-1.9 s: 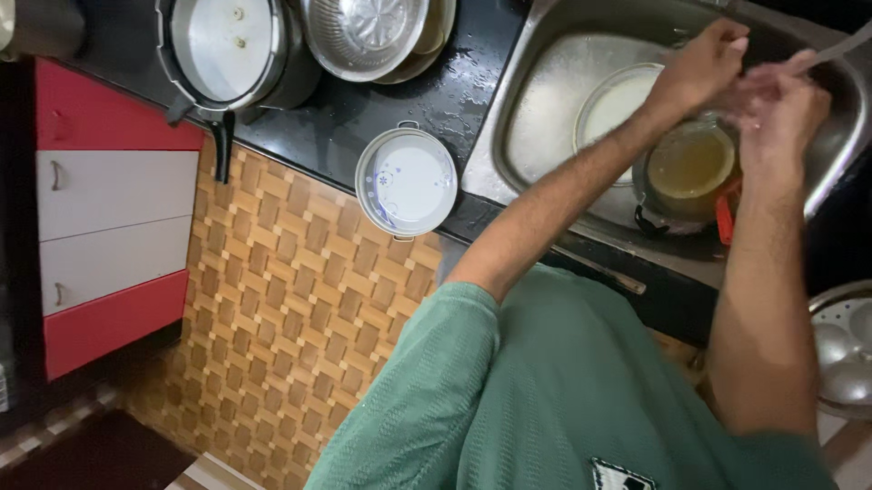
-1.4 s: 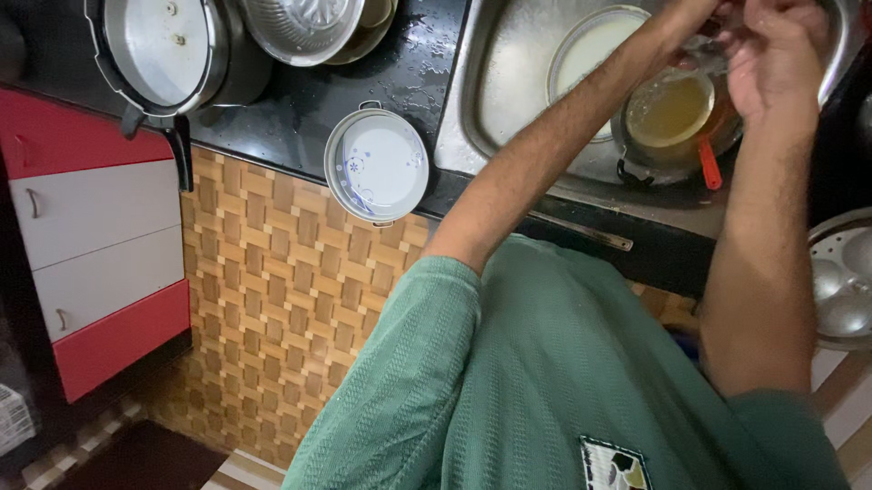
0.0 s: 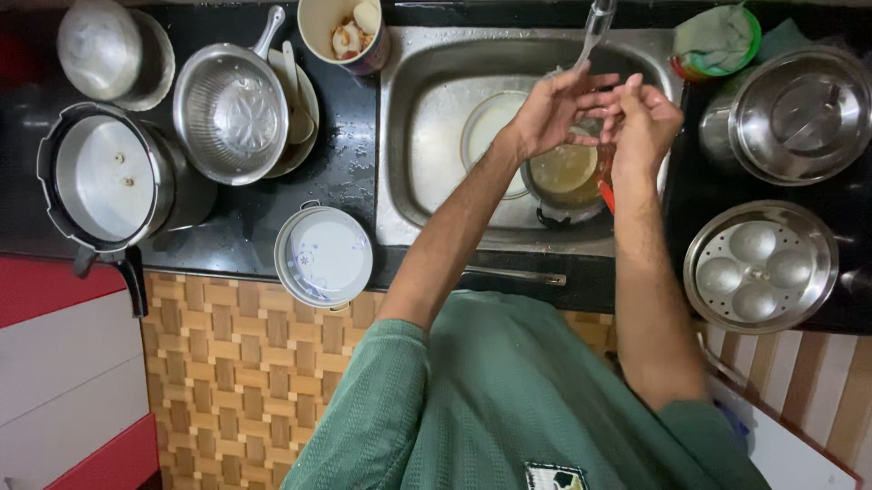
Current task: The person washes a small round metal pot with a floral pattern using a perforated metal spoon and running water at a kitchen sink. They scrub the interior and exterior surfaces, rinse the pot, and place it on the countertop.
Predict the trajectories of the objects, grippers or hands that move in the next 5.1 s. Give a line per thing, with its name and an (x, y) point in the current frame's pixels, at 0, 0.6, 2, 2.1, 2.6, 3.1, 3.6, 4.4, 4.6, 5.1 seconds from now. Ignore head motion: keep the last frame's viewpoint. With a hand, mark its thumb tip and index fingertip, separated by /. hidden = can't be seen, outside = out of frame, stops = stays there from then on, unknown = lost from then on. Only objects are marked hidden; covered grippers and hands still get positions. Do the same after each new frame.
perforated metal spoon: (511, 274) (511, 274) (511, 274) (511, 274) (511, 274) (511, 274) (511, 274) (511, 274) (511, 274) (434, 254)
left hand: (579, 65)/(616, 79) (571, 60)/(613, 70) (567, 68)/(590, 86) (568, 71)/(579, 97) (530, 81)/(518, 60) (537, 59)/(564, 2) (487, 188)/(491, 184) (472, 194)/(480, 169) (457, 203)/(463, 179) (273, 244)/(268, 229)
right hand: (637, 74)/(618, 95) (631, 81)/(614, 96) (618, 83)/(622, 78) (617, 88)/(619, 82) (577, 124)/(573, 114) (578, 111)/(588, 132) (577, 192)/(578, 169) (539, 219)/(544, 199) (522, 211)/(512, 202) (456, 260)/(456, 237)

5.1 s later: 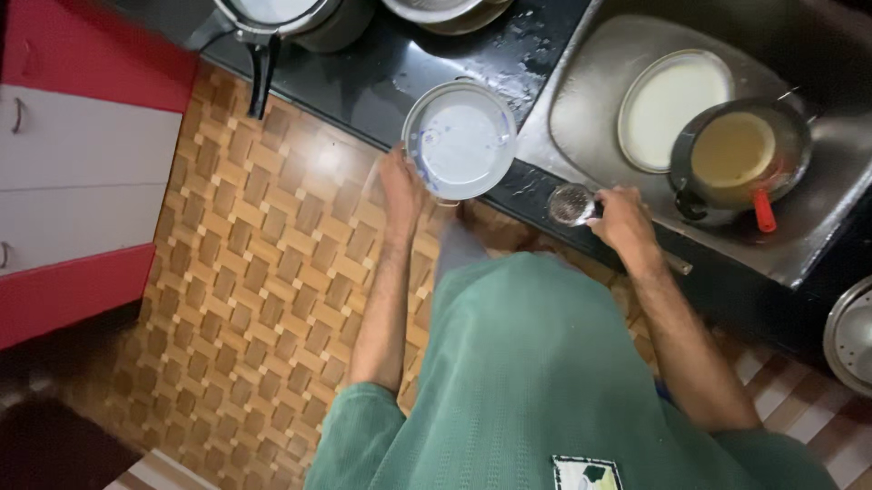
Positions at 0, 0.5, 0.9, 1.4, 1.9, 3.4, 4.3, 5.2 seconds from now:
small metal pot with blue floral pattern: (459, 140) (467, 140) (468, 144) (460, 150) (467, 156) (459, 173) (456, 169) (449, 175)
perforated metal spoon: (583, 210) (579, 205) (555, 151) (439, 91) (501, 112) (473, 113) (413, 100) (473, 91)
left hand: (411, 158)/(408, 141) (403, 140)/(402, 124) (410, 146)/(409, 120) (403, 132)/(403, 120) (411, 123)/(420, 116) (427, 114)/(433, 118) (425, 109)/(432, 113) (420, 115)/(425, 117)
right hand: (590, 224)/(597, 199) (592, 221)/(602, 197) (587, 178)/(596, 167) (507, 108)/(514, 109) (581, 132)/(595, 126) (567, 145)/(581, 142) (549, 146)/(552, 137) (587, 117)/(607, 106)

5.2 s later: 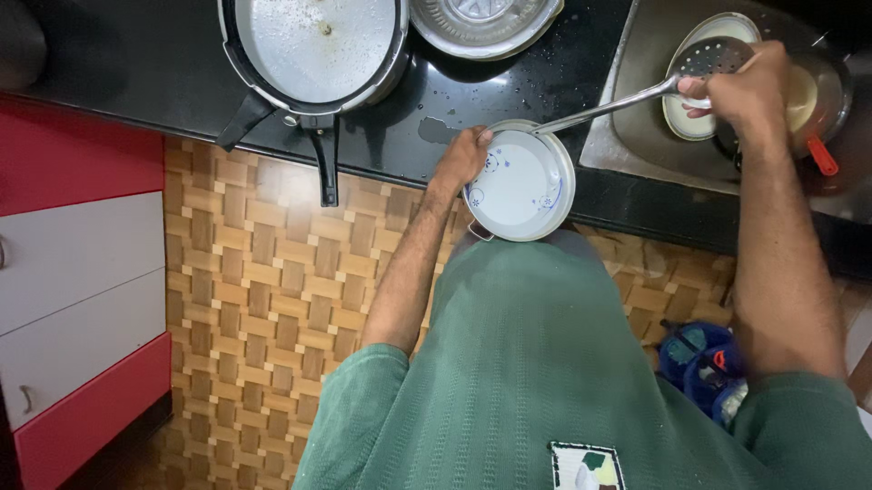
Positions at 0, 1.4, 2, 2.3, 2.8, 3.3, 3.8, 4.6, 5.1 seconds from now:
small metal pot with blue floral pattern: (519, 181) (487, 165) (467, 170) (478, 149) (488, 150) (518, 166) (664, 174) (777, 51) (831, 41)
perforated metal spoon: (654, 91) (571, 146) (554, 144) stops
left hand: (488, 131)/(484, 130) (422, 154)/(434, 153) (399, 189)/(417, 180) (425, 221)/(407, 222) (402, 197)/(408, 182) (438, 130)/(455, 121) (605, 124)/(594, 129) outside outside
right hand: (691, 82)/(710, 65) (600, 171)/(622, 163) (516, 177)/(507, 160) (530, 168)/(520, 162) (539, 177)/(532, 184) (561, 196)/(545, 202) (695, 204)/(648, 214) outside outside

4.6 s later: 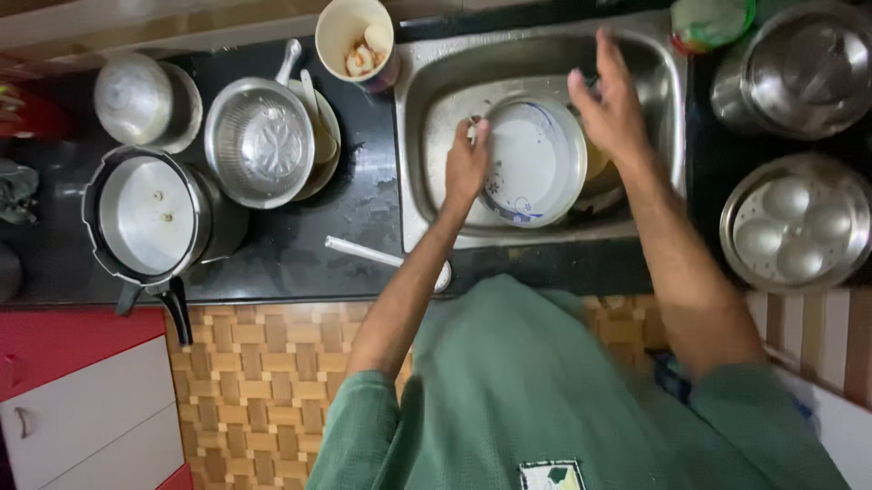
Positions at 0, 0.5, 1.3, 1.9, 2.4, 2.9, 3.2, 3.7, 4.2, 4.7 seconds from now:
small metal pot with blue floral pattern: (529, 161) (579, 144) (584, 122) (593, 103) (596, 106) (589, 131) (571, 131) (584, 117) (558, 131) (555, 124)
left hand: (484, 130)/(475, 128) (524, 90)/(530, 100) (532, 81)/(539, 81) (532, 62)/(548, 69) (527, 80)/(550, 101) (526, 85)/(524, 120) (542, 78)/(525, 93) (548, 145)/(542, 107) (473, 116)/(494, 126) (477, 108)/(502, 124)
right hand: (571, 79)/(600, 32) (553, 68)/(545, 58) (644, 94)/(640, 78) (662, 99)/(669, 74) (669, 83)/(674, 56) (653, 123)/(651, 104) (618, 134)/(608, 124) (628, 87)/(587, 112) (629, 116)/(605, 104) (620, 89)/(607, 99)

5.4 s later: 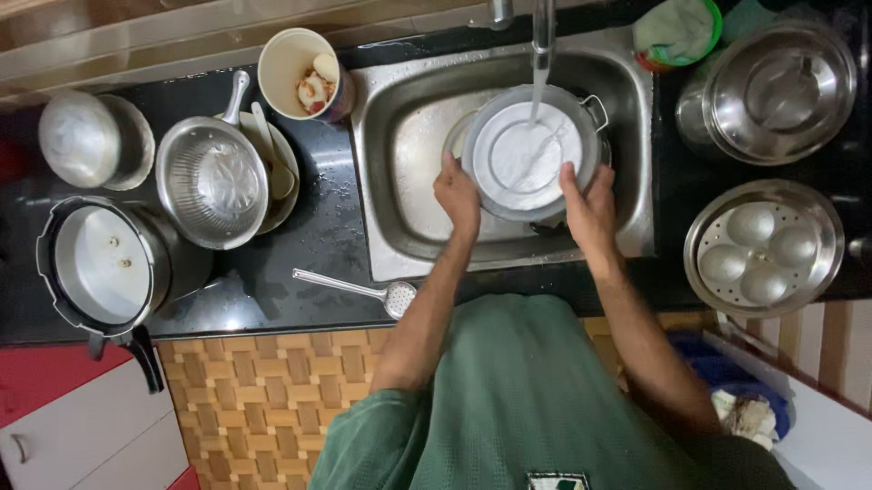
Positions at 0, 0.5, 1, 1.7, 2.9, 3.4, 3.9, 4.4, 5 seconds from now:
small metal pot with blue floral pattern: (531, 152) (531, 166) (501, 177) (555, 168) (462, 198) (433, 200) (416, 212) (415, 207) (442, 212)
left hand: (448, 152)/(465, 158) (458, 150)/(474, 177) (446, 157)/(457, 172) (494, 153)/(497, 156) (394, 192)/(411, 214) (402, 209)/(377, 204) (386, 218)/(373, 222) (384, 212)/(372, 215) (413, 219)/(396, 215)
right hand: (566, 166)/(581, 158) (616, 132)/(595, 181) (559, 126)/(569, 124) (642, 159)/(601, 148) (520, 157)/(507, 161) (458, 183)/(478, 162) (434, 197)/(449, 181) (431, 194)/(439, 185) (468, 196)/(473, 186)

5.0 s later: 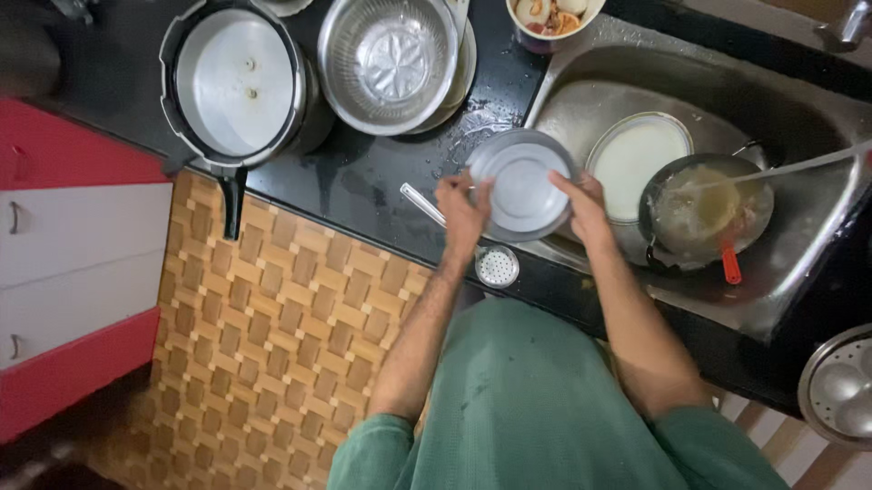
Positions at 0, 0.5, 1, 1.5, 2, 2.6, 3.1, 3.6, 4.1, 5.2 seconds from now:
small metal pot with blue floral pattern: (520, 185) (691, 250) (691, 259) (640, 198) (648, 193) (656, 207) (682, 203) (695, 264) (660, 266) (546, 216)
left hand: (491, 183)/(472, 172) (637, 282)/(644, 228) (593, 214)/(612, 203) (574, 200)/(571, 167) (582, 206)/(575, 166) (587, 211)/(585, 173) (620, 238)/(659, 199) (604, 313)/(683, 326) (602, 316)/(663, 344) (498, 265)/(496, 225)
right hand: (554, 179)/(559, 168) (778, 238)/(740, 222) (811, 269)/(782, 278) (738, 150)/(734, 139) (734, 117)/(746, 100) (802, 84)/(808, 67) (712, 214)/(672, 196) (755, 218)/(700, 196) (728, 219)/(705, 206) (606, 169)/(577, 184)

